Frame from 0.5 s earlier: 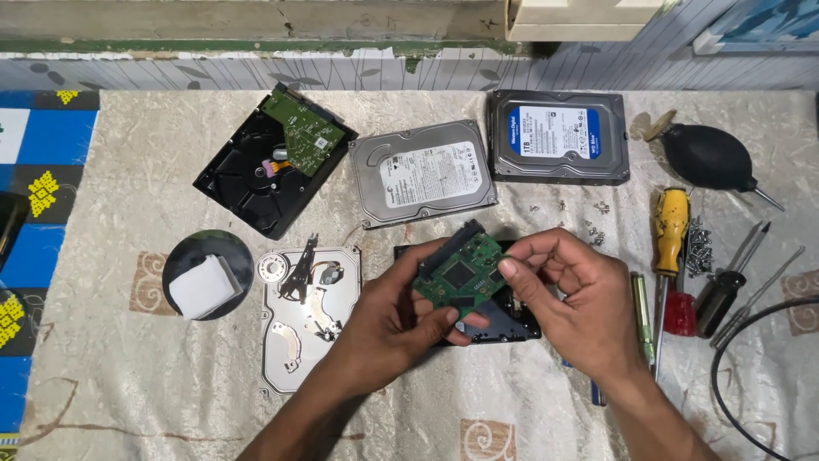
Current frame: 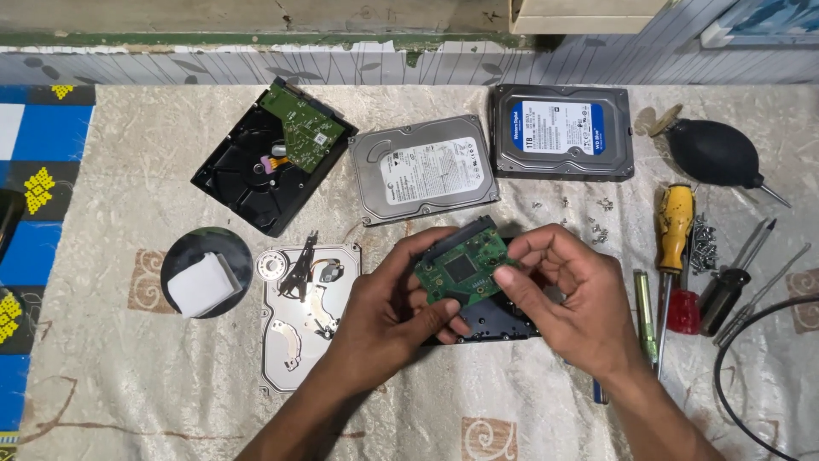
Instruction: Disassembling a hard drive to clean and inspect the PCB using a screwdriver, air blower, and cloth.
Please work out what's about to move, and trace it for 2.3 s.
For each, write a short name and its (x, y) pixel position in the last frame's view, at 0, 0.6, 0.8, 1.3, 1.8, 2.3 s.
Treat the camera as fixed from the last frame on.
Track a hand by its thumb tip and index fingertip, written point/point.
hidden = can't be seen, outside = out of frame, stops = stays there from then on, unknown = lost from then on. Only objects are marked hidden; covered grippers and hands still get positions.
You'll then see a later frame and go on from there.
green hard drive circuit board: (462, 266) (466, 271) (467, 270) (457, 290) (453, 295) (469, 303)
left hand: (460, 306)/(453, 235) (437, 273)/(444, 218) (441, 282)/(447, 219) (407, 266)/(470, 231) (408, 309)/(467, 234) (437, 308)/(483, 243)
right hand: (504, 279)/(508, 259) (506, 273)/(503, 262) (499, 277)/(501, 254) (496, 288)/(494, 279) (575, 269)/(576, 252) outside

